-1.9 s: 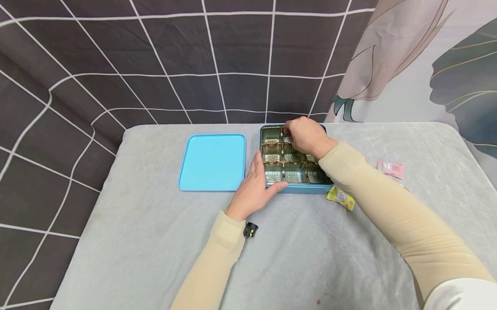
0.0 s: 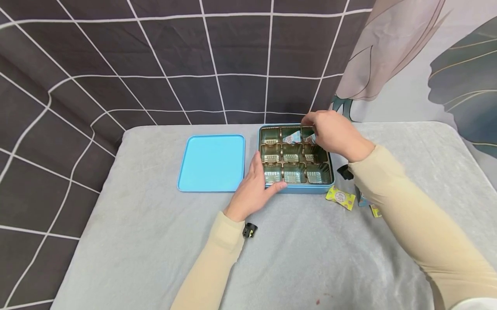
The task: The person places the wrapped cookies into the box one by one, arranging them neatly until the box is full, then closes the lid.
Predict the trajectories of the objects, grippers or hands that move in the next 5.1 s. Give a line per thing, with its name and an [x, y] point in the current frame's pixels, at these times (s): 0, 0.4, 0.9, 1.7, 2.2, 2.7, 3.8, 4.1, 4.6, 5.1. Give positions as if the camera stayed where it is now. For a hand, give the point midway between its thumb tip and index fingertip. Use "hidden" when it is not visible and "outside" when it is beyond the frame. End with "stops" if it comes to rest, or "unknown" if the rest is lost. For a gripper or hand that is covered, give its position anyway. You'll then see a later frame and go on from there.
right hand: [315, 126] [323, 124] [336, 124] [365, 147] [370, 164] [372, 177] [374, 194] [374, 196] [372, 193] [372, 190]

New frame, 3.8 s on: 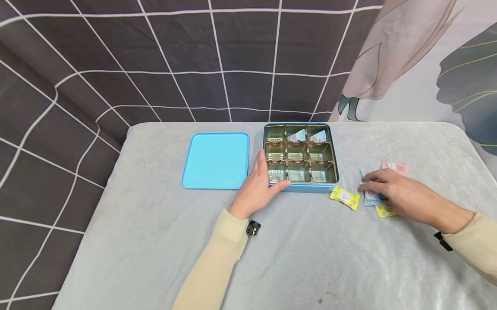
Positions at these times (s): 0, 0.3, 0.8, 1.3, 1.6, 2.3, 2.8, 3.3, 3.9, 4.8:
blue wrapped cookie: [372, 196] [372, 197] [370, 195] [368, 193] [366, 190] [365, 186] [363, 183] [363, 183] [364, 182] [363, 174]
right hand: [379, 195] [379, 196] [377, 193] [377, 190] [376, 190] [375, 190] [371, 183] [369, 185] [371, 184] [371, 178]

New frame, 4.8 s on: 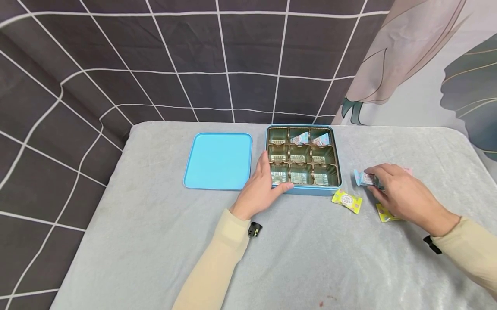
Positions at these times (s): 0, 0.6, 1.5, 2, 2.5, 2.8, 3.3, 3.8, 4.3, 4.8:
blue wrapped cookie: [367, 178] [365, 172] [358, 163] [351, 158] [351, 156] [350, 155] [350, 156] [349, 156] [345, 155] [342, 152]
right hand: [373, 182] [372, 175] [365, 166] [357, 160] [356, 158] [355, 157] [356, 158] [355, 157] [350, 155] [347, 154]

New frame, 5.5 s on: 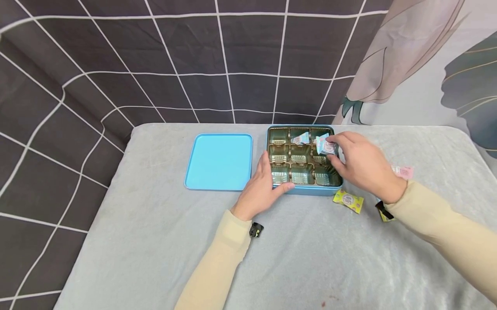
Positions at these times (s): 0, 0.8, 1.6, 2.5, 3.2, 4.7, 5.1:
blue wrapped cookie: [327, 146] [308, 138] [297, 133] [289, 131] [278, 134] [275, 140] [276, 141]
right hand: [333, 148] [314, 138] [303, 133] [296, 131] [286, 134] stops

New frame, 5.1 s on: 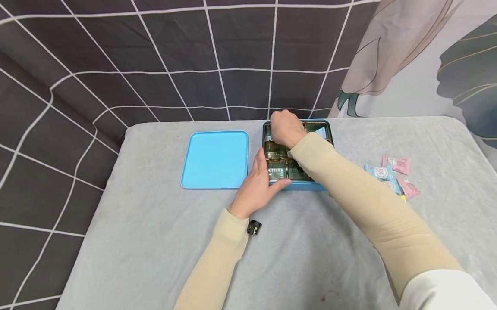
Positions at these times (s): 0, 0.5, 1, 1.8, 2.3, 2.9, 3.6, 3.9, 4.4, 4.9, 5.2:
right hand: [279, 130] [280, 133] [279, 130] [289, 126] [292, 126] [310, 137] [349, 148] [365, 155] [379, 163] [382, 168] [382, 168]

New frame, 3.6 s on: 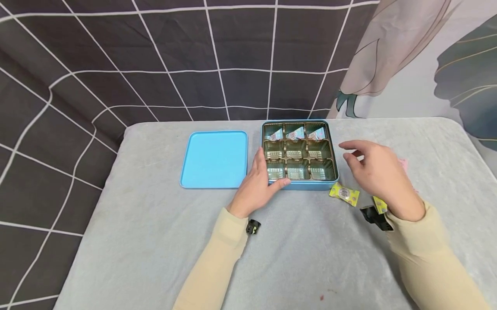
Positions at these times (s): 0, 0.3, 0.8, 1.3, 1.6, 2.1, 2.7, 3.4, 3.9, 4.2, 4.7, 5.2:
right hand: [348, 148] [363, 155] [377, 163] [380, 168] [380, 168] [377, 172] [376, 171] [379, 170] stops

